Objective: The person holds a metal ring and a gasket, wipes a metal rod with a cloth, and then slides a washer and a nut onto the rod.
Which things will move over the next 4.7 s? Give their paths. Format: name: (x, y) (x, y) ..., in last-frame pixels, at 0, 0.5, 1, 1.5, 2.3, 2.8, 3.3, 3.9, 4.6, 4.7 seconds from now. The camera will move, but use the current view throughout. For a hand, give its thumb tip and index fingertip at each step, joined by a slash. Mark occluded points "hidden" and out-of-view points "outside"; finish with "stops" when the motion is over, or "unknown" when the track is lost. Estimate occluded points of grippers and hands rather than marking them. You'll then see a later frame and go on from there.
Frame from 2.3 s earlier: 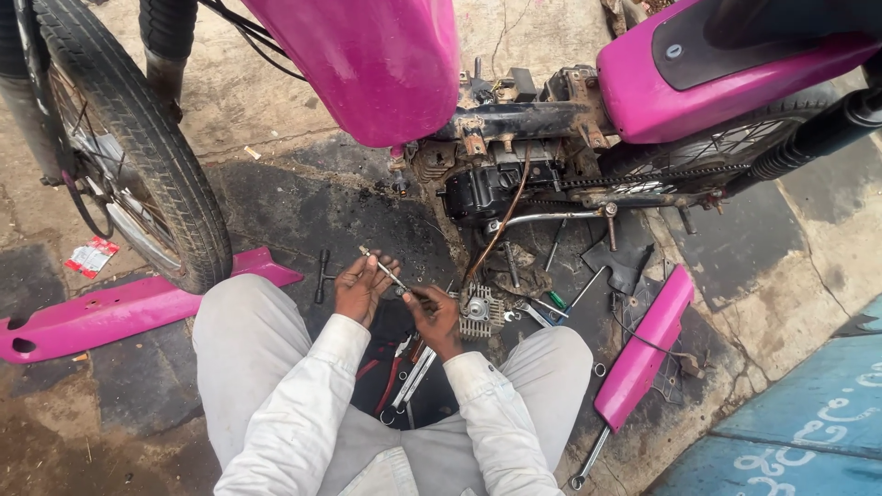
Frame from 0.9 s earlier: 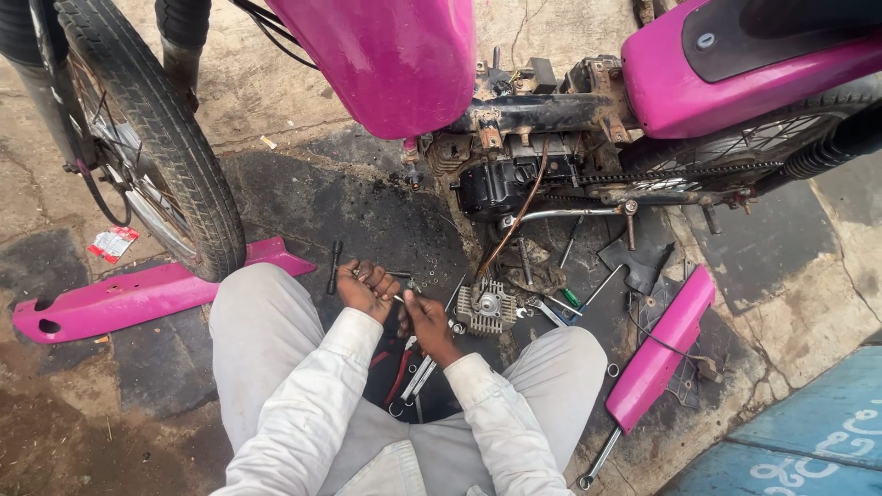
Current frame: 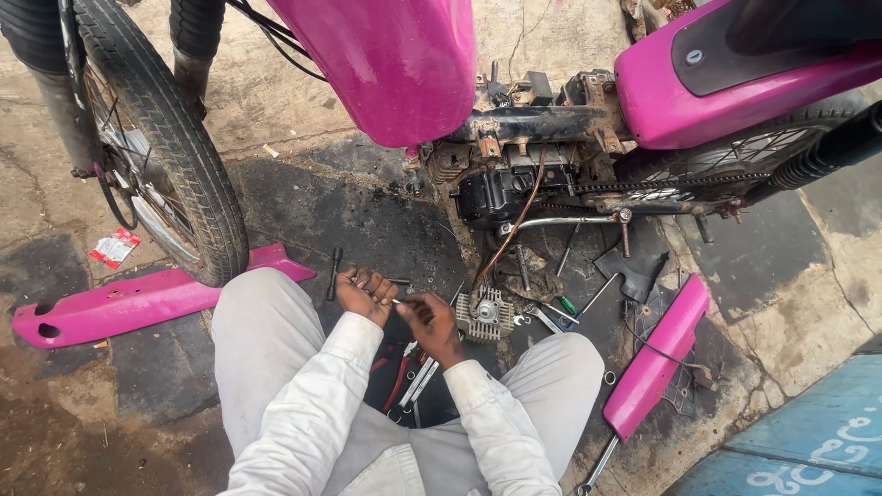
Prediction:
thin silver threaded metal rod: (383, 295) (382, 295) (384, 297) (387, 297) (382, 295) (386, 298) (412, 279) (417, 295) stops
left hand: (352, 268)/(359, 286) (351, 267)/(358, 286) (355, 267)/(362, 287) (358, 266)/(364, 287) (348, 268)/(355, 286) (355, 265)/(362, 284) (417, 276)/(424, 264) (412, 301)/(423, 293) (423, 303)/(427, 297) (424, 300)/(427, 295)
right hand: (406, 304)/(403, 311) (401, 313)/(410, 303) (406, 306)/(403, 314) (410, 303)/(402, 319) (395, 312)/(404, 300) (406, 303)/(400, 319) (445, 293)/(445, 279) (434, 306)/(437, 291) stops

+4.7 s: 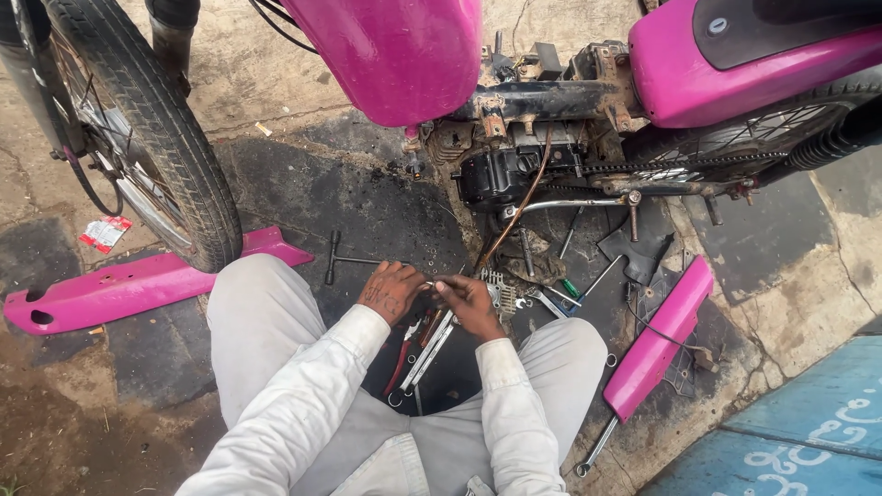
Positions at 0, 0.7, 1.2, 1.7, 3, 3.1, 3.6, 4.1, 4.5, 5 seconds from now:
thin silver threaded metal rod: (418, 285) (419, 274) (409, 262) (396, 258) (401, 269) (403, 269) (407, 260) stops
left hand: (422, 287)/(425, 281) (417, 276)/(407, 248) (411, 266)/(412, 248) (384, 254)/(392, 246) (409, 267)/(405, 271) (409, 267)/(405, 271) (404, 262)/(408, 250) (405, 262)/(409, 252) (407, 262)/(408, 255) (404, 257)/(407, 246)
right hand: (437, 291)/(434, 280) (442, 283)/(438, 275) (444, 277)/(436, 276) (433, 272)/(426, 273) (424, 290)/(433, 277) (423, 289)/(432, 277) (434, 278)/(423, 283) (432, 280)/(422, 284) (426, 286)/(426, 279) (425, 289)/(418, 289)

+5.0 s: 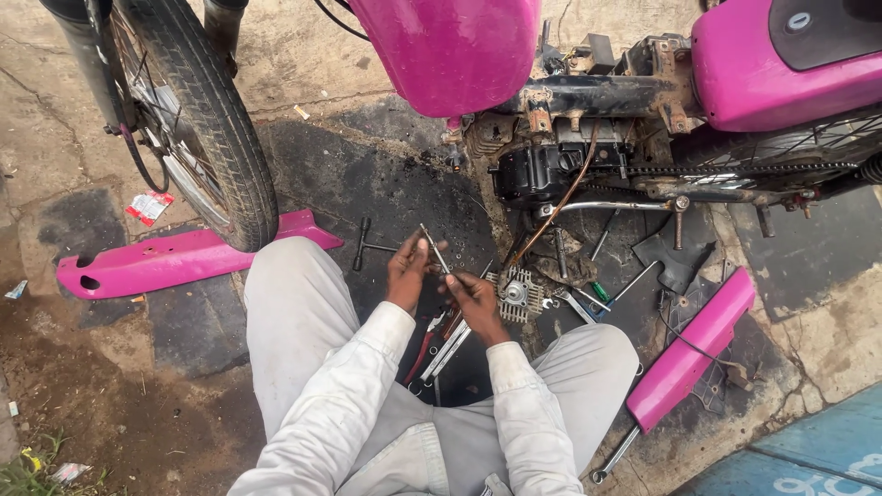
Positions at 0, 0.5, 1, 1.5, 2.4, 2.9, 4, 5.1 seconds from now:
thin silver threaded metal rod: (436, 251) (436, 259) (436, 262) (429, 263) (427, 255) (410, 267) stops
left hand: (430, 247)/(433, 236) (412, 231)/(433, 227) (415, 231)/(430, 229) (413, 235)/(421, 234) (414, 236)/(418, 228) (366, 240)/(384, 256) (369, 235)/(378, 258) (372, 234)/(382, 256)
right hand: (448, 280)/(441, 279) (459, 277)/(444, 295) (458, 280)/(446, 299) (445, 286)/(437, 299) (435, 281)/(445, 272) (432, 281)/(441, 269) (425, 287)/(433, 279) (425, 286)/(430, 282)

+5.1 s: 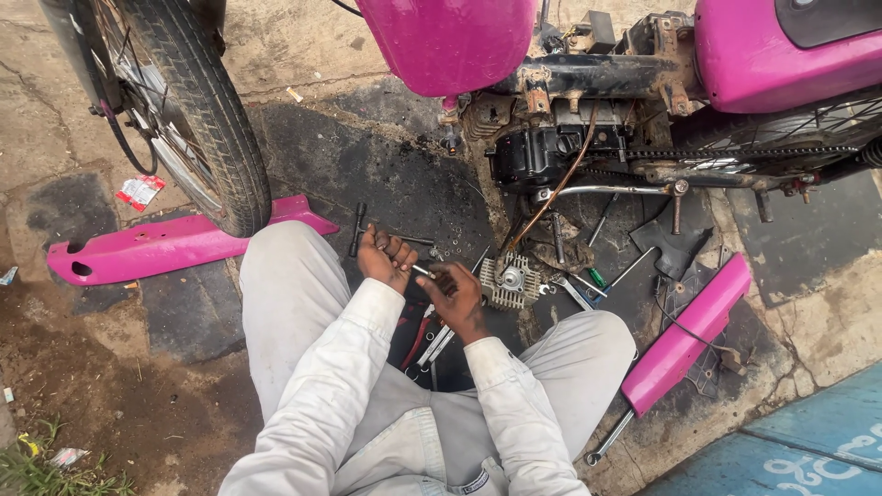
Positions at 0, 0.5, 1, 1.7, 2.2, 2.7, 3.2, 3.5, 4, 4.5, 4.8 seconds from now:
thin silver threaded metal rod: (405, 263) (407, 265) (465, 268) (459, 275) (461, 282) (449, 279) (433, 258) stops
left hand: (370, 225)/(379, 248) (374, 226)/(382, 252) (453, 270)/(466, 272) (455, 274)/(471, 268) (461, 282)/(479, 275) (448, 274)/(457, 267) (421, 250)/(426, 244) (423, 250)/(434, 243) (428, 251)/(436, 240) (427, 251)/(430, 247) (434, 252)/(428, 251)
right hand: (424, 278)/(429, 274) (432, 278)/(428, 285) (483, 259)/(482, 246) (473, 259)/(455, 251) (474, 267)/(457, 261) (475, 260)/(463, 258) (462, 275)/(454, 279) (466, 272)/(459, 272) (466, 274)/(460, 269) (451, 286)/(454, 275) (452, 281)/(461, 272)

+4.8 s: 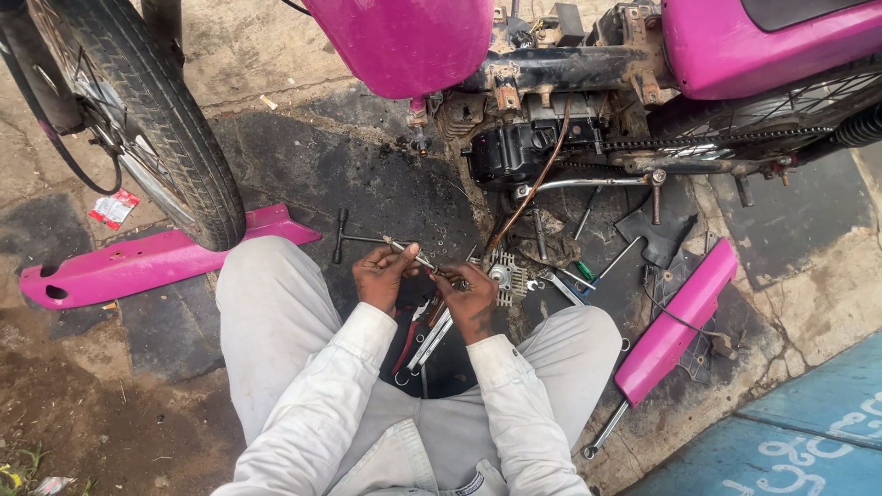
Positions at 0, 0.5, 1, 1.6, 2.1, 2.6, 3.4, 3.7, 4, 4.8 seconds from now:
thin silver threaded metal rod: (412, 256) (417, 254) (432, 264) (429, 248) (428, 246) (415, 251) (415, 250) (412, 257) (419, 252) (410, 252)
left hand: (414, 250)/(409, 249) (414, 251)/(413, 244) (428, 272)/(439, 260) (428, 256)/(428, 246) (413, 245)/(427, 235) (418, 251)/(424, 249) (411, 247)/(421, 240) (414, 253)/(407, 248) (412, 249)/(427, 242) (414, 252)/(413, 247)
right hand: (433, 278)/(442, 268) (431, 280)/(442, 271) (444, 270)/(448, 250) (461, 262)/(455, 262) (444, 273)/(428, 280) (430, 283)/(423, 281) (430, 282)/(421, 283) (424, 289)/(425, 280) (432, 282)/(422, 283) (429, 277)/(426, 273)

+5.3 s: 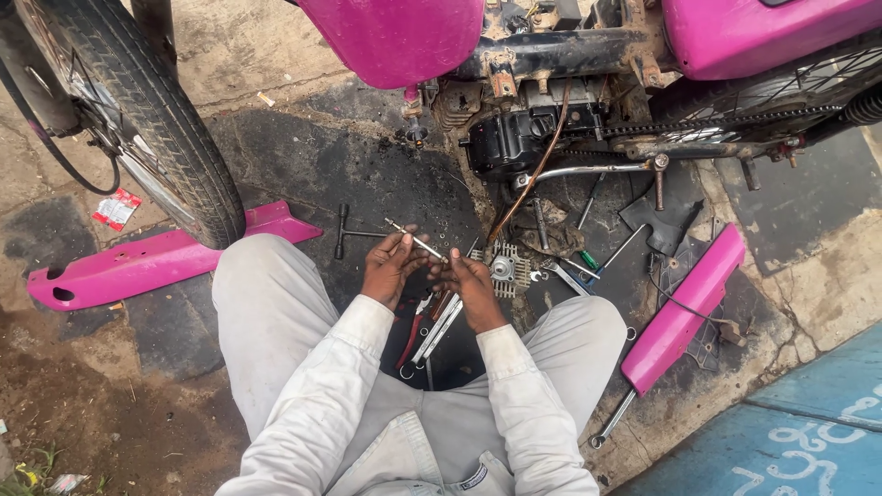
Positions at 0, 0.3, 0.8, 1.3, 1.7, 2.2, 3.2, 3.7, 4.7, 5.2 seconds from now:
left hand: (408, 238)/(417, 229) (408, 239)/(416, 230) (410, 241)/(413, 238) (416, 245)/(420, 243) (422, 250)/(425, 249) (415, 245)/(420, 240) (415, 244)/(418, 238) (419, 248)/(422, 240) (415, 244)/(417, 237) (419, 245)/(419, 232)
right hand: (455, 253)/(434, 262) (438, 264)/(436, 254) (437, 265)/(442, 250) (439, 265)/(443, 252) (447, 261)/(439, 270) (440, 262)/(442, 253) (435, 264)/(440, 252) (445, 256)/(434, 269) (437, 262)/(442, 252) (435, 261)/(438, 254)

